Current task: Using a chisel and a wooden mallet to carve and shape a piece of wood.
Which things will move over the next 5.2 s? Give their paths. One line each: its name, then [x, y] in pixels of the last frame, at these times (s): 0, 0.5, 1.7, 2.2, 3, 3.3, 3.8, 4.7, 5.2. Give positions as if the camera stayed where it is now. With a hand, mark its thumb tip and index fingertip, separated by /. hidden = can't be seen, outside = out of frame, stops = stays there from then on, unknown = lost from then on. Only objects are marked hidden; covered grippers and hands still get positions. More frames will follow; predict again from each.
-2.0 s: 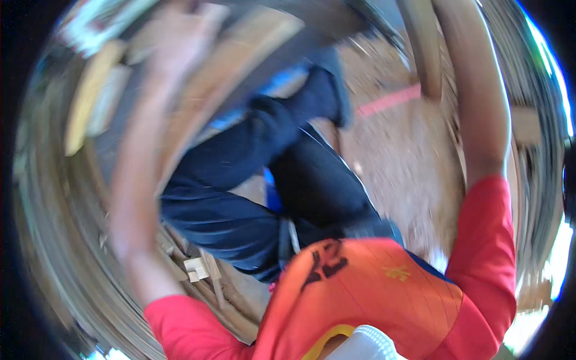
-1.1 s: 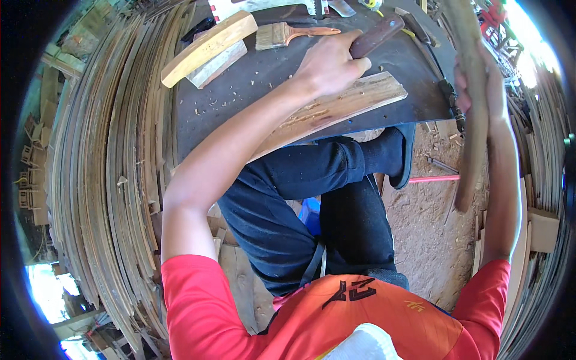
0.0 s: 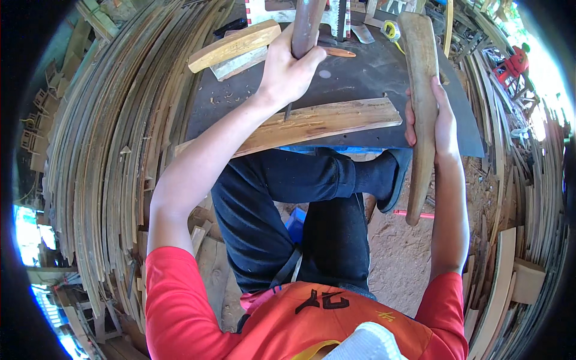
chisel with dark wooden handle: [301, 47] [323, 52] [362, 69] [355, 73] [329, 53] [342, 66] [342, 78] [346, 85] [341, 93]
long wooden mallet: [424, 112] [484, 117] [475, 114] [465, 121] [392, 97] [375, 110] [432, 112] [453, 133] [438, 152]
left hand: [320, 47]/[314, 46] [340, 58]/[334, 49] [368, 81]/[371, 60] [364, 83]/[370, 57] [365, 58]/[357, 55] [373, 74]/[353, 65] [367, 69]/[351, 67] [375, 81]/[359, 75] [372, 92]/[358, 84]
right hand: [437, 76]/[408, 94] [501, 89]/[463, 90] [487, 81]/[457, 99] [478, 86]/[450, 108] [403, 56]/[374, 76] [379, 58]/[358, 80] [449, 77]/[417, 88] [463, 102]/[438, 123] [458, 120]/[431, 137]

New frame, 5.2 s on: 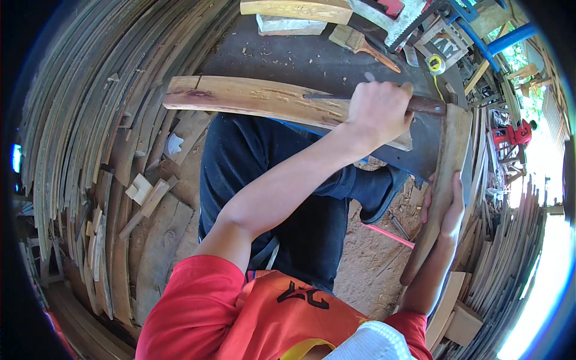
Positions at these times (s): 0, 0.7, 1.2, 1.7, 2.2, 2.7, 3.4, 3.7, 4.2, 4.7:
chisel with dark wooden handle: [380, 102] [375, 99] [358, 105] [365, 79] [208, 27] [274, 31] [321, 22] [351, 34] [350, 40] [350, 43]
long wooden mallet: [443, 191] [448, 195] [426, 192] [435, 195] [417, 191] [412, 185] [398, 175] [419, 183] [422, 183] [453, 188]
left hand: [409, 114]/[400, 101] [401, 111]/[394, 100] [388, 119]/[383, 108] [404, 87]/[389, 77] outside outside [379, 8]/[366, 16] [401, 41]/[378, 52] [395, 54]/[372, 57] [395, 74]/[377, 76]
right hand: [470, 172]/[440, 175] [472, 177]/[443, 171] [450, 171]/[419, 175] [454, 183]/[423, 178] [435, 183]/[405, 178] [426, 177]/[398, 173] [398, 173]/[392, 162] [421, 182]/[412, 166] [427, 184]/[416, 166] [466, 198]/[444, 167]

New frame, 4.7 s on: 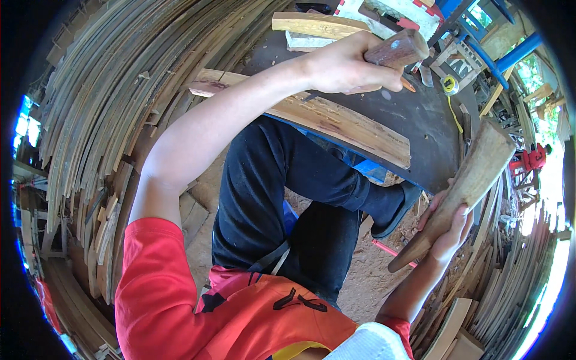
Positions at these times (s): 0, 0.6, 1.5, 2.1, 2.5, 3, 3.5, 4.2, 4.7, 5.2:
chisel with dark wooden handle: [364, 61] [364, 64] [367, 95] [326, 152] [224, 75] [242, 83] [270, 105] [337, 135] [359, 144] [389, 149]
long wooden mallet: [459, 198] [432, 191] [428, 174] [423, 193] [390, 99] [375, 102] [400, 126] [405, 131] [404, 128] [399, 119]
wooden plank with carved grooves: [306, 109] [306, 109] [306, 109] [306, 109] [293, 95] [294, 99] [303, 120] [276, 112] [292, 115] [293, 115]
left hand: [402, 88]/[387, 90] [395, 89]/[377, 91] [384, 126]/[376, 120] [353, 172]/[345, 165] [263, 77]/[255, 67] [274, 87]/[266, 74] [302, 113]/[293, 100] [363, 163]/[361, 147] [384, 165]/[380, 154] [418, 169]/[410, 155]
right hand: [470, 206]/[452, 180] [440, 199]/[424, 173] [441, 193]/[430, 175] [427, 194]/[414, 183] [367, 85]/[387, 86] [345, 84]/[365, 77] [377, 109]/[397, 106] [384, 110]/[403, 103] stops

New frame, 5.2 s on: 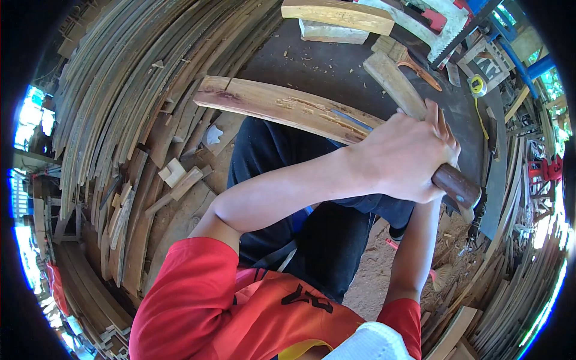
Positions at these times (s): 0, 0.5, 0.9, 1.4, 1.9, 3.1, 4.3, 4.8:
chisel with dark wooden handle: [409, 157] [414, 96] [417, 111] [414, 123] [412, 135] [394, 130] [378, 41] [391, 62]
long wooden mallet: [423, 121] [435, 140] [437, 136] [441, 108] [472, 248] [475, 237] [461, 228] [464, 224]
wooden plank with carved grooves: [306, 112] [301, 109] stops
left hand: [439, 183]/[432, 165] [446, 105]/[432, 95] [453, 124]/[439, 115] [450, 142]/[441, 138] [439, 153]/[431, 147] [419, 152]/[408, 139] [422, 55]/[406, 66] [437, 90]/[414, 87]
right hand: [405, 114]/[428, 103] [414, 124]/[429, 119] [418, 125]/[432, 122] [445, 130]/[451, 125] [489, 251]/[471, 234] [496, 224]/[473, 216] [474, 229]/[455, 219] [476, 227]/[459, 212]

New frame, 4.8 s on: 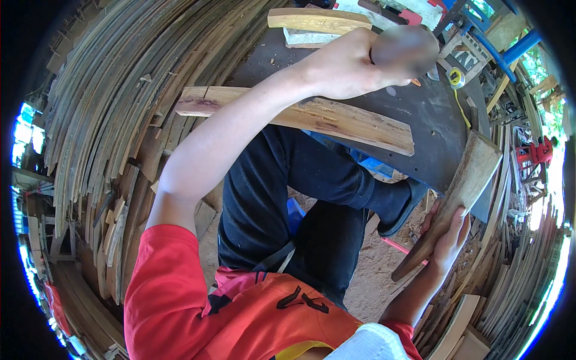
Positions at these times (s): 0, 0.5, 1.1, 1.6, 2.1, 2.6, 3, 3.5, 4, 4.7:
chisel with dark wooden handle: [369, 61] [383, 78] [372, 127] [365, 127] [369, 110] [368, 91] [368, 93] [364, 89] [355, 88] [339, 93]
long wooden mallet: [455, 205] [462, 187] [452, 201] [451, 205] [447, 203] [452, 192] [461, 180] [453, 148] [449, 163] [446, 167]
left hand: [413, 81]/[392, 81] [413, 108]/[386, 97] [390, 148]/[383, 141] [397, 147]/[391, 127] [405, 125]/[389, 111] [412, 96]/[386, 88] [410, 100]/[381, 95] [400, 92]/[390, 82] [388, 91]/[374, 84] [371, 97]/[359, 90]
right hand: [466, 206]/[449, 196] [477, 192]/[457, 177] [475, 205]/[451, 189] [462, 208]/[446, 196] [458, 206]/[443, 193] [462, 198]/[444, 186] [476, 173]/[455, 167] [484, 135]/[458, 135] [469, 138]/[442, 142] [454, 143]/[430, 156]

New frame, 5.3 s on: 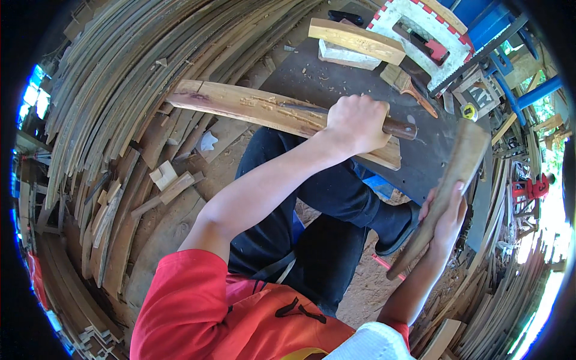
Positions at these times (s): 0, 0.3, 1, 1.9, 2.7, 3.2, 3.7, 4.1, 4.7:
chisel with dark wooden handle: [353, 119] [351, 119] [431, 142] [422, 149] [416, 156] [410, 152] [407, 158] [409, 158] [403, 163]
long wooden mallet: [446, 198] [435, 199] [447, 227] [468, 227] [456, 237] [452, 236] [471, 249] [466, 246] [463, 240]
left hand: [381, 129]/[374, 120] [381, 133]/[376, 120] [461, 159]/[455, 144] [453, 170]/[441, 154] [441, 172]/[434, 161] [436, 173]/[428, 159] [427, 187]/[415, 174] [430, 179]/[422, 167] [420, 178]/[421, 166]
right hand: [458, 179]/[435, 185] [448, 184]/[428, 189] [465, 221]/[446, 209] [493, 232]/[479, 219] [467, 234]/[450, 225] [462, 237]/[448, 224] [480, 256]/[463, 235] [480, 255]/[461, 232] [474, 253]/[456, 230]

